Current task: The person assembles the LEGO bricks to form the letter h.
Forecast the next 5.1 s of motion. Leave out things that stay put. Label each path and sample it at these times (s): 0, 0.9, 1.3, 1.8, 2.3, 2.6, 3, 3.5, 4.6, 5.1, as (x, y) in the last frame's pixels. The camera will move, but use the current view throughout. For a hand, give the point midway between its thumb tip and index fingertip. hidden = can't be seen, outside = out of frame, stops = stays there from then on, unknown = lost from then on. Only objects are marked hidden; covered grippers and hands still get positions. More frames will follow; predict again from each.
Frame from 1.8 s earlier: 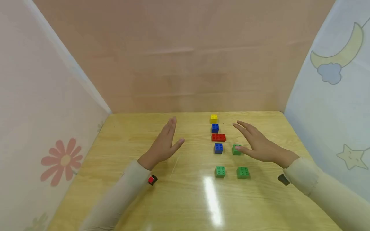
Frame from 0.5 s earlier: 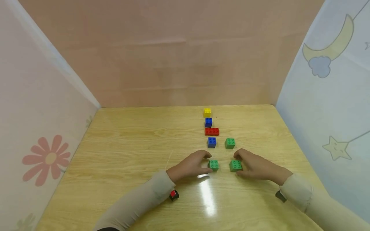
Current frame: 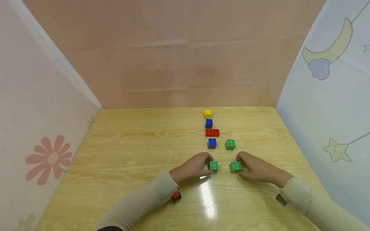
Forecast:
green square brick: (214, 166) (211, 166) (207, 164) (206, 163) (202, 162) stops
green square brick: (236, 167) (232, 166) (227, 164) (216, 158) (207, 155) (204, 156) stops
left hand: (217, 169) (214, 167) (209, 165) (208, 165) (204, 162) stops
right hand: (242, 170) (238, 168) (232, 166) (221, 161) (212, 158) (209, 157) stops

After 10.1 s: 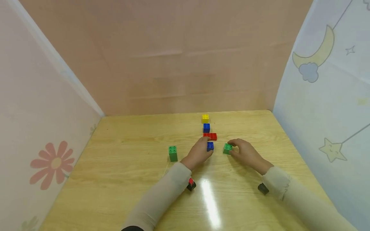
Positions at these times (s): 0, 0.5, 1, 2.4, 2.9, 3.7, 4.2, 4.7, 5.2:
green square brick: (228, 148) (228, 149) (222, 156) (215, 164) (215, 164) (212, 157) (206, 158) (204, 158) (203, 159)
blue square brick: (210, 146) (210, 151) (209, 157) (203, 164) (203, 164) (203, 164) (203, 165) stops
left hand: (215, 146) (213, 153) (212, 160) (206, 167) stops
right hand: (233, 148) (232, 149) (227, 160) (219, 167) (219, 166) (217, 159) (211, 160) (209, 161) (208, 161)

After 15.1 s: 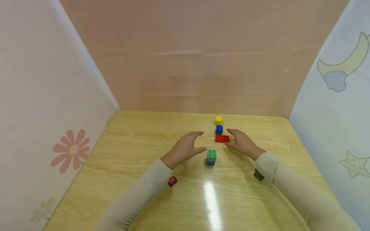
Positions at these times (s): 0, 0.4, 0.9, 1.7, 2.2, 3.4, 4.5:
green square brick: (184, 155) (184, 155) (185, 156) (185, 155) (187, 156) hidden (193, 160)
green square brick: (184, 149) (184, 149) (185, 149) (185, 149) (187, 150) hidden (193, 153)
red flat rectangular brick: (222, 139) (222, 139) (222, 139) (222, 139) (223, 138) (217, 137) (203, 147)
left hand: (207, 142) (193, 143) (186, 151) (187, 153) (189, 154) unknown
right hand: (230, 138) (230, 139) (231, 140) (231, 140) (232, 139) (226, 140) (213, 150)

